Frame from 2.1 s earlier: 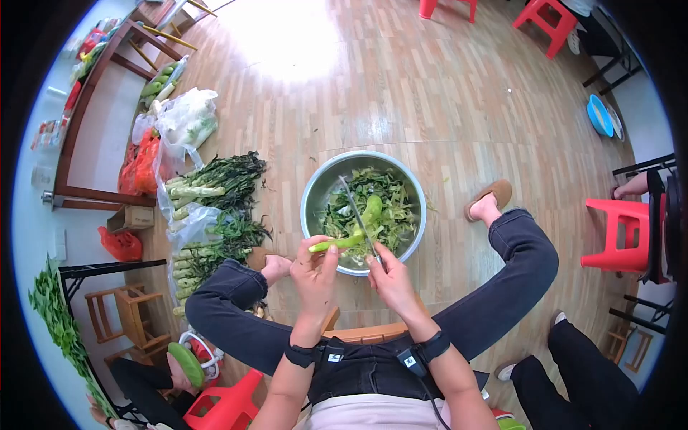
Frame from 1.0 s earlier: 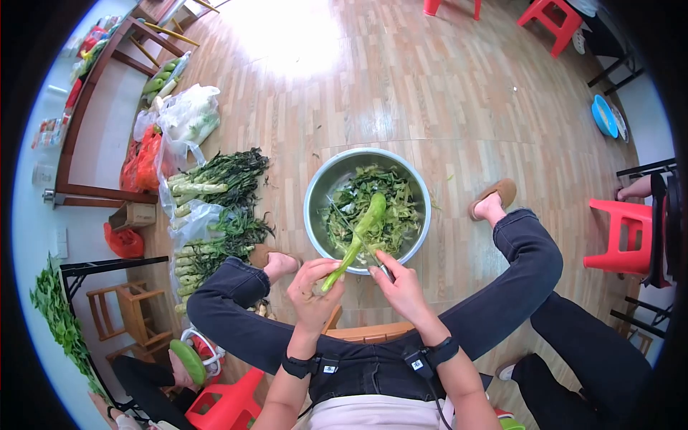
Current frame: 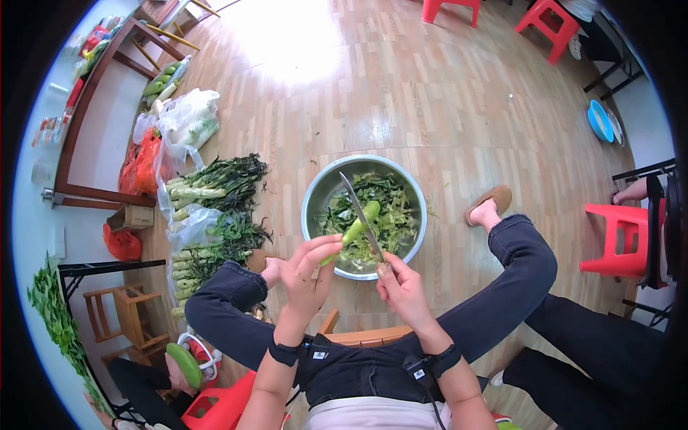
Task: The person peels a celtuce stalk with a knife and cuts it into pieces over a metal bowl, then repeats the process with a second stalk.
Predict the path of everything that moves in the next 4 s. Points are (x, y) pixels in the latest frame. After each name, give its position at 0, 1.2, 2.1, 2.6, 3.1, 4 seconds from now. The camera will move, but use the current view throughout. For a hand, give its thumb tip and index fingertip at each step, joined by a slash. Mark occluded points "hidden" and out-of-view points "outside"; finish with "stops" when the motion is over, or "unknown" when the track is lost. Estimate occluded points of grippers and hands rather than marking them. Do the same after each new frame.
kitchen knife: (365, 224) (327, 253) (359, 227) (330, 249) (323, 252) (338, 242)
left hand: (335, 253)/(336, 241) (333, 269)/(322, 261) (326, 267)/(319, 258) (319, 258)/(311, 250) unknown
right hand: (377, 269)/(376, 257) (347, 295)/(354, 261) (370, 268)/(375, 248) (346, 288)/(351, 255) (341, 291)/(345, 260) (352, 280)/(358, 254)

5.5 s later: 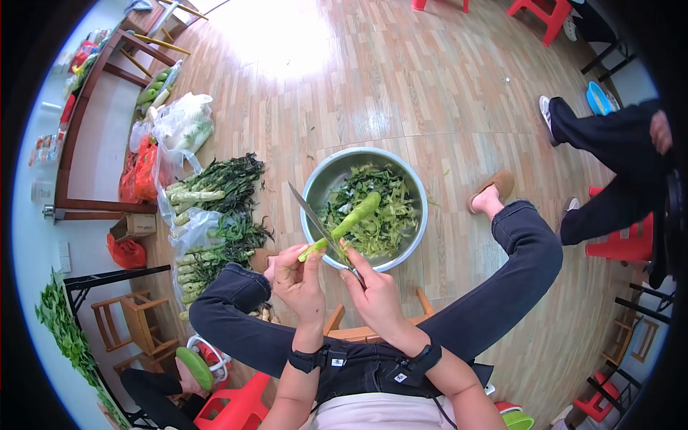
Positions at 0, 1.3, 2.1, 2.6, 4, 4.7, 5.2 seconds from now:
peeled green celtuce stalk: (343, 229) (341, 232) (333, 234) (319, 237) (302, 254) stops
kitchen knife: (327, 234) (360, 224) (364, 223) (377, 224) (341, 262) (345, 261) (335, 267)
left hand: (314, 253)/(306, 250) (339, 242)/(326, 226) (346, 226)/(345, 228) (320, 229)/(322, 223) (299, 251)/(307, 246) (301, 253)/(307, 252) (297, 255)/(305, 254)
right hand: (343, 274)/(349, 248) (365, 256)/(368, 242) (375, 264)/(376, 248) (390, 265)/(387, 245) (366, 270)/(359, 252) (361, 269)/(359, 255) (358, 273)/(351, 256)

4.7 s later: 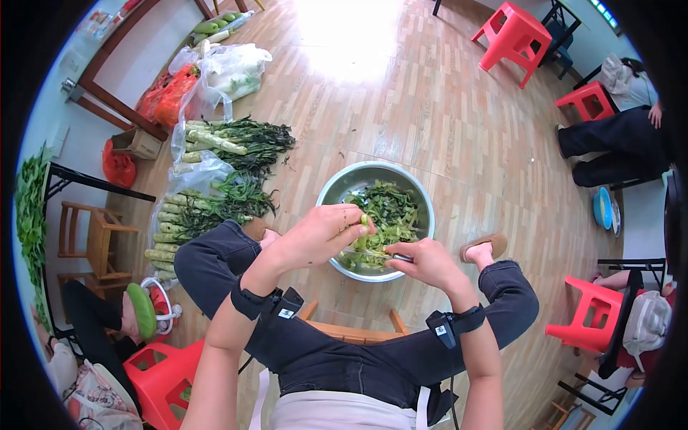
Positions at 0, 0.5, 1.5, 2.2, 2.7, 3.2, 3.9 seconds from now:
peeled green celtuce stalk: (361, 234) (358, 235) (356, 237) (360, 236) (355, 232) (347, 219) (332, 236)
kitchen knife: (376, 254) (377, 254) (375, 252) (377, 253) (375, 253) (410, 229) (384, 228)
left hand: (363, 229)/(363, 231) (357, 230)/(360, 232) (356, 230)/(360, 233) (360, 228)/(363, 232) (353, 226)/(360, 230) (344, 212)/(345, 205) (329, 228)/(321, 236)
right hand: (390, 265)/(389, 254) (397, 265)/(394, 250) (388, 263)/(387, 251) (394, 264)/(391, 250) (395, 266)/(393, 251) (428, 262)/(425, 255) (385, 253)/(382, 248)

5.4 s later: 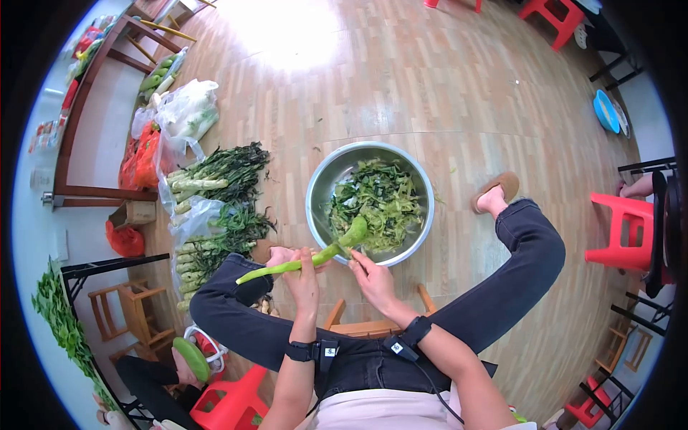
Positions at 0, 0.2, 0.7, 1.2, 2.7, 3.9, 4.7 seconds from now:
peeled green celtuce stalk: (314, 259) (312, 258) (310, 256) (309, 255) (316, 258) (335, 215) (375, 226)
kitchen knife: (338, 243) (335, 243) (345, 235) (337, 238) (359, 235) (375, 225) (366, 198)
left hand: (302, 249)/(313, 252) (295, 247)/(308, 252) (292, 247)/(303, 250) (291, 247)/(304, 250) (304, 249)/(312, 253) (351, 198)/(344, 218) (390, 222)/(365, 226)
right hand: (350, 264)/(352, 254) (345, 264)/(347, 251) (353, 259)/(357, 247) (347, 260)/(349, 247) (366, 242)/(359, 244) (378, 229)/(372, 242) (366, 234)/(380, 209)

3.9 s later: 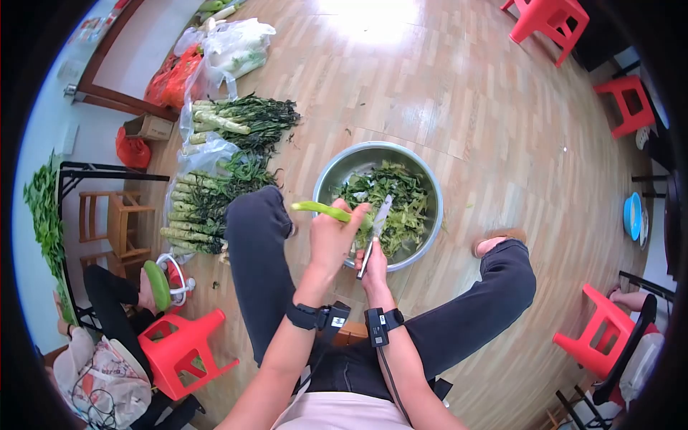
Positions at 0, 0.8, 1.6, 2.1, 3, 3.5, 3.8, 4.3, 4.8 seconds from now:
peeled green celtuce stalk: (342, 216) (376, 238) (388, 243) (393, 240) (412, 240) (411, 242) (411, 244) (412, 242) (415, 240)
kitchen knife: (376, 232) (378, 206) (386, 209) (398, 204) (417, 207) (415, 208) (417, 209) stops
left hand: (364, 207)/(350, 222) (392, 245)/(366, 238) (350, 219)/(354, 194) (221, 347)/(217, 347) (213, 336)/(208, 335) (219, 338)/(214, 335) (220, 337)/(215, 335) (226, 339)/(221, 336) (226, 338)/(220, 335)
right hand: (378, 238)/(367, 247) (365, 241)/(387, 222) (370, 234)/(394, 215) (379, 233)/(400, 217) (397, 229)/(419, 219) stops

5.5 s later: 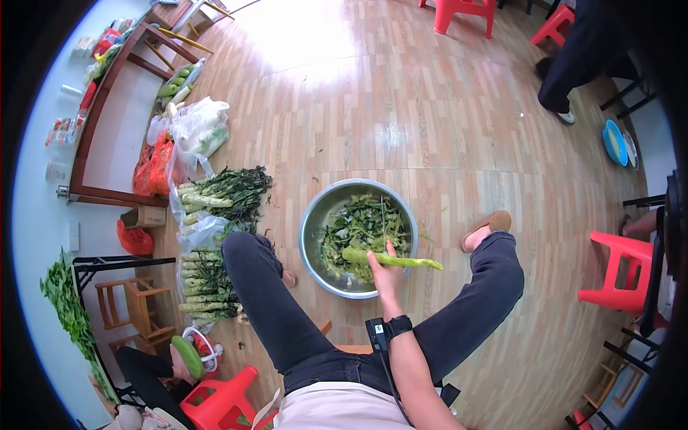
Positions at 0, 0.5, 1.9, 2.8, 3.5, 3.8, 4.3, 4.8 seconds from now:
peeled green celtuce stalk: (388, 260) (384, 265) (357, 294) (317, 307) (328, 286) (304, 302) (297, 298) hidden
kitchen knife: (384, 230) (379, 235) (351, 273) (334, 266) (349, 268) (343, 278) (325, 272) (327, 272)
left hand: (262, 389)/(257, 388) (274, 400)/(269, 398) (342, 277)/(355, 280) (320, 295)/(323, 296) (339, 286)/(344, 289) (305, 298)/(314, 298) (298, 299)/(308, 292) unknown
right hand: (369, 256)/(388, 242) (364, 262)/(384, 246) (351, 296)/(355, 270) (351, 284)/(349, 271) (358, 284)/(360, 273) (351, 291)/(352, 280) (336, 281)/(337, 274) (334, 275)/(335, 267)

